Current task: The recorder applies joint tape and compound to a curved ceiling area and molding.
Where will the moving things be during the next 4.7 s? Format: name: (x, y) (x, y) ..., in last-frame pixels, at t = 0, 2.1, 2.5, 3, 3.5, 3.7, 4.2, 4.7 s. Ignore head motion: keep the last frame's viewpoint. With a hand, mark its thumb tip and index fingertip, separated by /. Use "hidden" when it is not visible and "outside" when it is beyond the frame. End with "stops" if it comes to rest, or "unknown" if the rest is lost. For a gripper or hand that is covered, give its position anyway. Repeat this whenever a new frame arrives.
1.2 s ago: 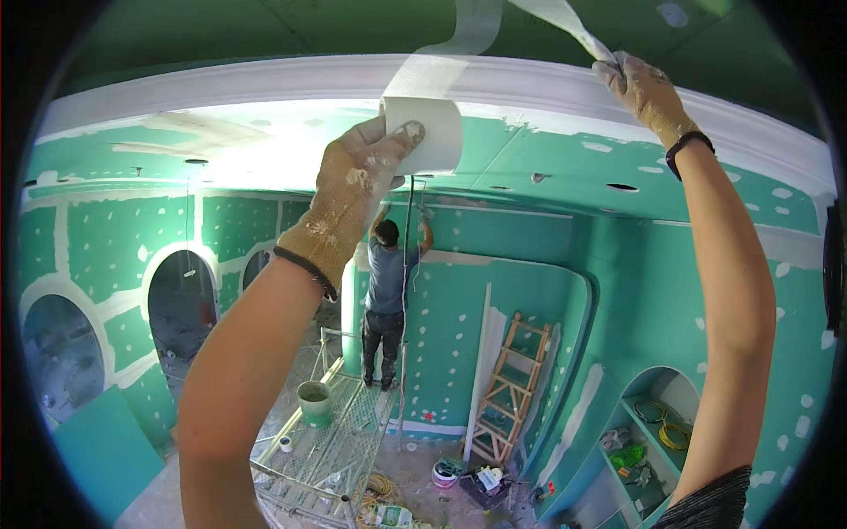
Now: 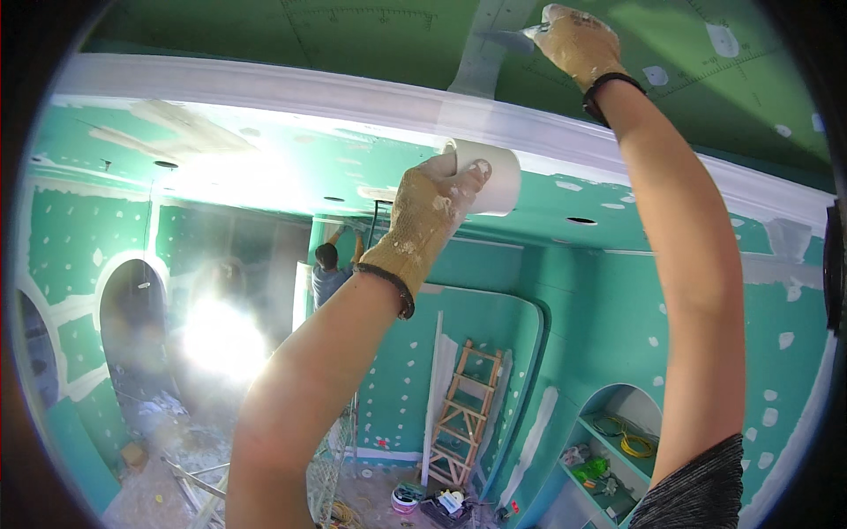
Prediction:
white joint tape roll: (484, 177) (476, 242) (485, 201) (467, 148) (462, 134) (455, 143) stops
metal putty knife: (519, 38) (494, 74) (500, 50) (480, 78) (481, 84) (483, 79) (478, 86) (474, 83)
left hand: (488, 165)/(472, 166) (473, 268)/(476, 249) (489, 214)/(474, 195) (468, 152)/(457, 145) (473, 125)/(458, 125) (467, 134)/(450, 129) (465, 136)/(446, 138) (450, 157)/(448, 151)
right hand: (542, 31)/(556, 27) (527, 64)/(528, 59) (538, 52)/(541, 45) (506, 76)/(505, 76) (503, 85)/(505, 80) (496, 86)/(502, 79) (494, 85)/(498, 76) (492, 84)/(491, 75)

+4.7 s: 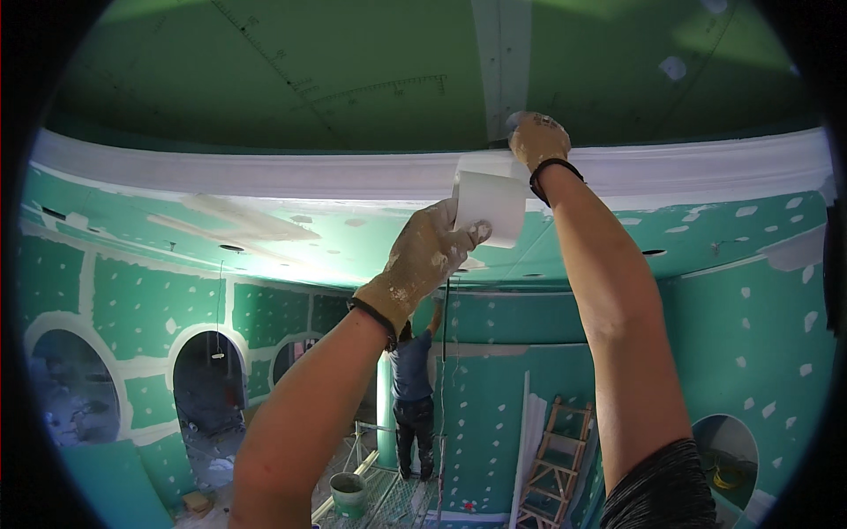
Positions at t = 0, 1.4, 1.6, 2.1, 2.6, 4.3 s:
white joint tape roll: (490, 209) (454, 215) (453, 211) (456, 206) (451, 236) hidden
metal putty knife: (504, 140) (504, 143) (503, 142) (506, 142) (509, 141) outside
left hand: (484, 226)/(485, 219) (450, 174)/(438, 203) (446, 171)/(434, 195) (463, 166)/(432, 187) (456, 211)/(429, 227) unknown
right hand: (522, 137)/(519, 127) (519, 137)/(522, 137) (518, 137)/(521, 138) (517, 128)/(517, 130) (523, 137)/(524, 138) outside

